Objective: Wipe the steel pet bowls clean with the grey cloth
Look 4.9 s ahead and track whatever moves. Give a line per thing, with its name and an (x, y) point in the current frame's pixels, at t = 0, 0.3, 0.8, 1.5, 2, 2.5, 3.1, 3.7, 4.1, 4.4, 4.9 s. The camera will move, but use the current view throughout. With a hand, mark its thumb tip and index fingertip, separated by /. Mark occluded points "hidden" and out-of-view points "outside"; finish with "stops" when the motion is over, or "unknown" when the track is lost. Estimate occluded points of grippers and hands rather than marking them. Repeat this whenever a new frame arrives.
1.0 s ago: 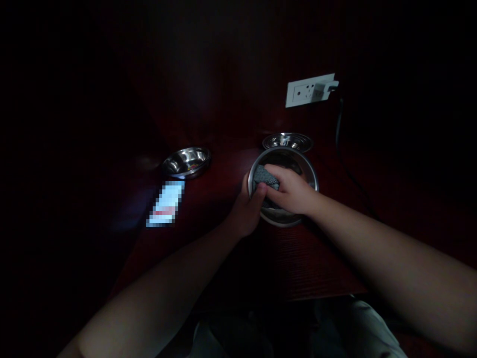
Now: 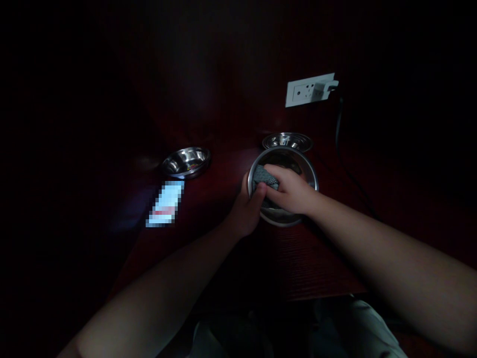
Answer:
deep steel pet bowl: (283, 186) (283, 186) (282, 186) (265, 171) (268, 170) (275, 173) (276, 175) (270, 171) (273, 170) (279, 172) (277, 177)
grey cloth: (265, 177) (265, 177) (266, 174) (282, 164) (269, 192) (266, 189) (278, 158) (276, 174) (269, 190) (265, 184) (279, 160)
left hand: (263, 181)/(264, 173) (263, 181)/(266, 175) (264, 181)/(264, 171) (253, 175)/(243, 158) (251, 176)/(242, 157) (252, 177)/(252, 163) (259, 179)/(254, 159) (258, 178)/(249, 158) (259, 181)/(250, 159) (259, 183)/(253, 159) (263, 182)/(256, 157)
right hand: (261, 186)/(263, 188) (261, 186)/(264, 188) (261, 183)/(267, 184) (280, 171)/(281, 167) (266, 198)/(266, 196) (261, 197)/(258, 194) (280, 165)/(272, 156) (278, 179)/(273, 177) (266, 199)/(262, 197) (262, 196)/(258, 192) (275, 171)/(274, 158)

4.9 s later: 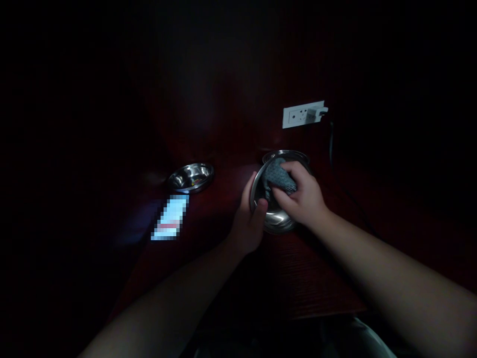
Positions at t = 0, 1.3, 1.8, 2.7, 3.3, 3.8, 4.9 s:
deep steel pet bowl: (277, 193) (269, 187) (277, 191) (281, 203) (281, 203) (280, 202) (276, 200)
grey cloth: (279, 178) (295, 157) (296, 156) (278, 171) (278, 170) (278, 169) (283, 165)
left hand: (265, 198)/(258, 174) (254, 192)/(246, 173) (269, 205)/(254, 177) (272, 207)/(262, 179) (271, 208)/(262, 180) (270, 208)/(262, 180) (268, 206)/(256, 178)
right hand: (276, 187)/(274, 176) (293, 171)/(290, 158) (296, 172)/(287, 160) (280, 181)/(269, 157) (281, 179)/(269, 156) (281, 179)/(270, 155) (282, 177)/(275, 152)

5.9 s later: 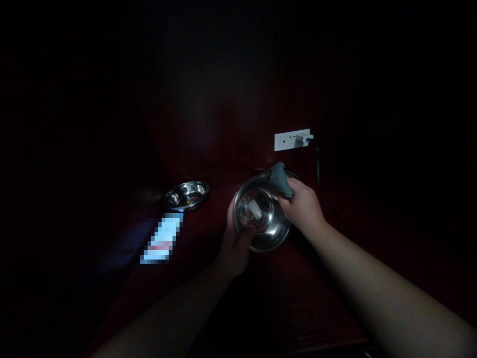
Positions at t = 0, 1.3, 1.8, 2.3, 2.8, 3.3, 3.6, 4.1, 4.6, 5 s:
deep steel pet bowl: (262, 213) (279, 226) (276, 232) (270, 223) (261, 210) (259, 203) (270, 213) (272, 223) (260, 207) (254, 198)
grey cloth: (280, 181) (274, 192) (265, 202) (273, 189) (286, 176) (288, 179) (285, 181) (275, 191) (286, 179) (286, 180)
left hand: (253, 224)/(237, 196) (263, 230)/(261, 202) (262, 224)/(263, 208) (258, 223)/(253, 201) (251, 222)/(235, 194) (261, 229)/(235, 192) (268, 234)/(253, 197) (261, 227)/(260, 213) (252, 222)/(245, 202) (249, 219)/(232, 195)
right hand: (277, 193)/(271, 182) (281, 200)/(266, 184) (271, 206)/(255, 192) (279, 199)/(265, 181) (285, 191)/(275, 184) (283, 192)/(277, 184) (288, 195)/(277, 173) (282, 199)/(267, 180) (284, 194)/(276, 179) (277, 194)/(276, 188)

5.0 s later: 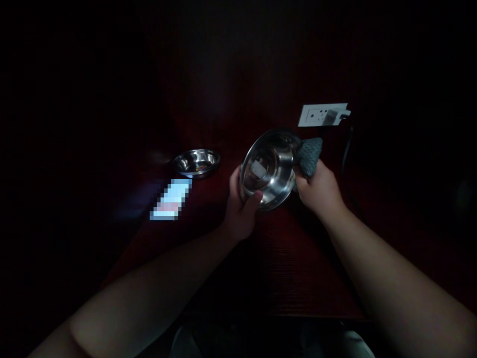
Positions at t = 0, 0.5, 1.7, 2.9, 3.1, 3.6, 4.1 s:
deep steel pet bowl: (271, 170) (262, 163) (259, 161) (271, 173) (275, 177) (260, 175) (253, 179)
grey cloth: (309, 157) (292, 174) (307, 166) (324, 158) (310, 159) (292, 171) (288, 177)
left hand: (262, 191)/(246, 165) (254, 183)/(237, 161) (245, 174)/(241, 165) (267, 203)/(273, 199) (269, 199)/(269, 200) (249, 185)/(252, 190) (239, 179)/(244, 186)
right hand: (294, 171)/(294, 165) (279, 181)/(279, 182) (290, 169)/(290, 175) (304, 159)/(302, 166) (299, 160)/(302, 157) (289, 174)/(295, 165) (288, 181)/(286, 168)

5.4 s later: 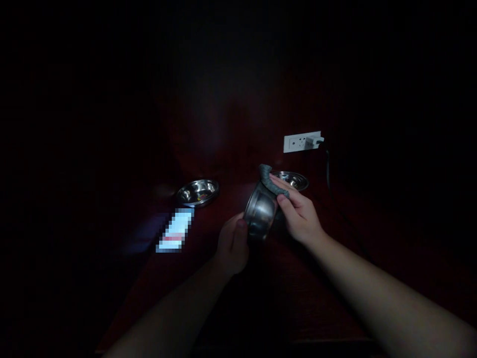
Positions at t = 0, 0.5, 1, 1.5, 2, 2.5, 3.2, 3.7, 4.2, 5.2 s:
deep steel pet bowl: (262, 211) (252, 215) (243, 208) (244, 203) (255, 213) (259, 216) (249, 213) (238, 201) (249, 202) (253, 219)
grey cloth: (272, 183) (244, 200) (239, 199) (259, 188) (269, 183) (271, 188) (240, 216) (254, 195) (278, 181) (250, 204)
left hand: (243, 218)/(265, 223) (237, 210)/(253, 204) (230, 201)/(238, 189) (217, 200)/(232, 192) (227, 200)/(239, 208) (230, 203)/(246, 211) (222, 203)/(239, 206) (205, 194)/(231, 183) (214, 195)/(231, 194) (245, 210)/(254, 205)
right hand: (278, 196)/(267, 180) (257, 225)/(239, 205) (253, 223)/(236, 207) (268, 205)/(259, 190) (277, 192)/(269, 184) (277, 201)/(271, 183) (255, 243)/(235, 234) (262, 220)/(251, 203) (274, 203)/(278, 175) (259, 231)/(244, 209)

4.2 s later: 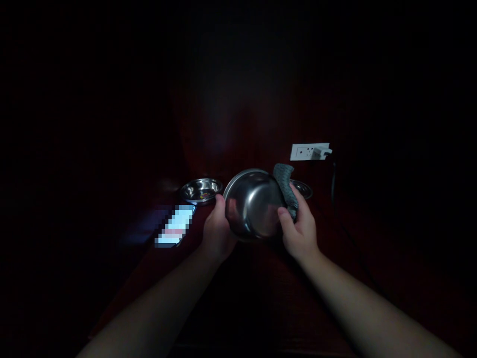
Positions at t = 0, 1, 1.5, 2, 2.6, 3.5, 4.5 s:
deep steel pet bowl: (254, 205) (257, 222) (243, 204) (244, 196) (267, 201) (273, 223) (246, 198)
grey cloth: (285, 187) (256, 207) (255, 200) (272, 188) (287, 205) (271, 199) (263, 192)
left hand: (220, 194)/(236, 195) (251, 213)/(259, 208) (237, 198)/(244, 183) (243, 200)/(250, 184) (256, 220)/(273, 216) (268, 228)/(281, 231) (220, 190)/(236, 180)
right hand: (280, 208)/(287, 182) (261, 235)/(251, 212) (265, 227)/(251, 204) (271, 212)/(273, 186) (290, 194)/(281, 191) (271, 224)/(269, 196) (273, 213)/(263, 196)

